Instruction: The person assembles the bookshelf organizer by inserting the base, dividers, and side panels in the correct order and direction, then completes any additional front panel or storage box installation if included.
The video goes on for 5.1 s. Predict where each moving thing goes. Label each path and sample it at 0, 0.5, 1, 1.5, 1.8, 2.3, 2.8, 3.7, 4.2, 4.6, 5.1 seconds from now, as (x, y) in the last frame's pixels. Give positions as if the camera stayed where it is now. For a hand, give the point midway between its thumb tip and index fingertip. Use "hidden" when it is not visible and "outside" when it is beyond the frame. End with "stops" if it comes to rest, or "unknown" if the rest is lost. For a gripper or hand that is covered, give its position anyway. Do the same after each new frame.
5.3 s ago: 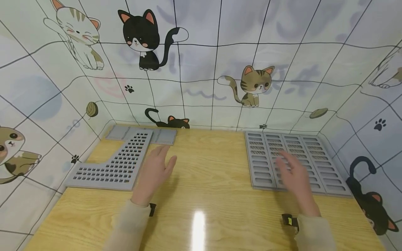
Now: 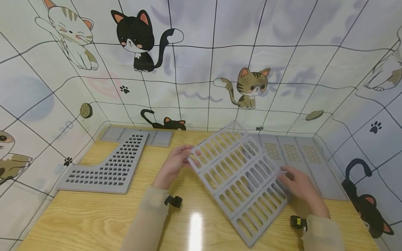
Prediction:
gray slotted base panel: (239, 177) (238, 170) (234, 169) (236, 172) stops
gray L-shaped lattice divider: (117, 169) (117, 169) (117, 169) (117, 169) (117, 169) (117, 169) (117, 169) (118, 170) (117, 165) (123, 161) (142, 155)
left hand: (196, 149) (200, 151) (202, 152) (202, 154) (199, 154) (174, 153) (147, 153) (130, 156) (128, 149) (133, 142) (150, 137)
right hand: (283, 171) (282, 173) (270, 180) (272, 181) (273, 181) (273, 179) (273, 179) (274, 178) (275, 180) stops

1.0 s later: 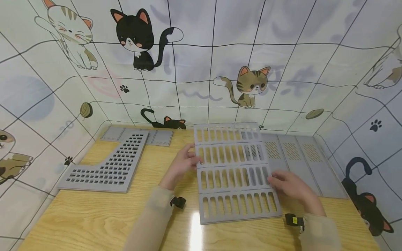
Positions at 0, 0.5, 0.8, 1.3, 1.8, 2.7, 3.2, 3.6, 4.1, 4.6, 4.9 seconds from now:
gray L-shaped lattice divider: (117, 169) (117, 169) (117, 169) (117, 169) (117, 169) (118, 170) (117, 164) (123, 160) (142, 155) (164, 149) (170, 147)
left hand: (202, 151) (203, 153) (199, 153) (174, 152) (147, 152) (130, 155) (129, 148) (134, 141) (150, 137) (169, 136) (173, 137)

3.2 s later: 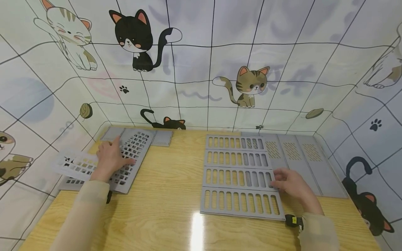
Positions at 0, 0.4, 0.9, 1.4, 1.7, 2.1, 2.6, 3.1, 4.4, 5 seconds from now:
gray slotted base panel: (239, 171) (239, 171) (239, 171) (239, 171) (239, 171) (239, 171) (239, 171) (241, 176) (242, 184) (236, 187)
gray L-shaped lattice divider: (117, 165) (123, 161) (142, 155) (163, 150) (169, 148) (172, 144) (175, 143) (175, 141) (182, 135) (180, 135)
left hand: (128, 148) (133, 141) (150, 137) (168, 136) (173, 137) (174, 139) (172, 144) (172, 141) (178, 137) (176, 137)
right hand: (275, 178) (276, 178) (277, 179) (277, 178) (276, 178) (276, 178) (276, 177) (280, 184) (269, 177) (268, 184)

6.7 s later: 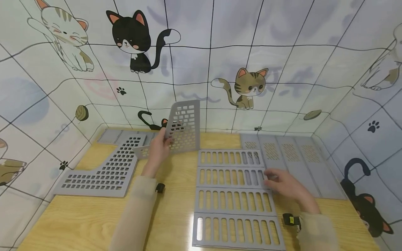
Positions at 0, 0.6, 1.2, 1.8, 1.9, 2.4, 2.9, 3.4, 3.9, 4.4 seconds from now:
gray L-shaped lattice divider: (178, 135) (180, 134) (186, 133) (192, 133) (192, 132) (192, 136) (194, 133) (194, 134) stops
left hand: (174, 135) (176, 133) (182, 130) (181, 134) (174, 135) (159, 138) (161, 138) (162, 138) (161, 139) (159, 141)

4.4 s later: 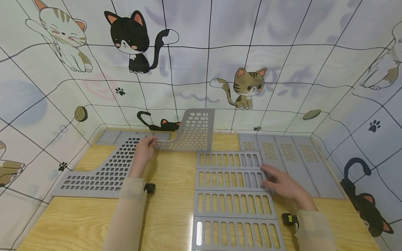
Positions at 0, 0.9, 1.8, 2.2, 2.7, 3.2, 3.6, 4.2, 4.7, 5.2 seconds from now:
gray slotted base panel: (232, 193) (231, 194) (231, 193) (226, 194) (221, 195) (222, 194) (222, 194) (218, 195) stops
gray L-shaped lattice divider: (192, 137) (191, 136) (193, 136) (208, 136) (222, 135) (222, 135) (222, 135) (232, 135) (233, 133) (235, 125)
left hand: (159, 141) (158, 140) (161, 141) (175, 142) (179, 141) (180, 142) (179, 142) (188, 147) (190, 146) (189, 162)
right hand: (263, 174) (263, 170) (260, 160) (255, 161) (254, 163) (254, 163) (254, 163) (250, 164) (251, 163) (253, 173)

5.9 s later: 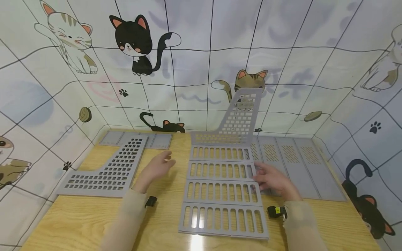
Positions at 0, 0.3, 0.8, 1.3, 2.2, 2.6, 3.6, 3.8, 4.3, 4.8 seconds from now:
gray L-shaped lattice divider: (116, 174) (116, 174) (116, 175) (117, 170) (149, 151) (164, 140) (168, 141) (168, 141) (170, 142) (176, 142)
left hand: (174, 156) (142, 154) (125, 164) (124, 159) (149, 144) (161, 139) (165, 139) (165, 139) (167, 141) (169, 144)

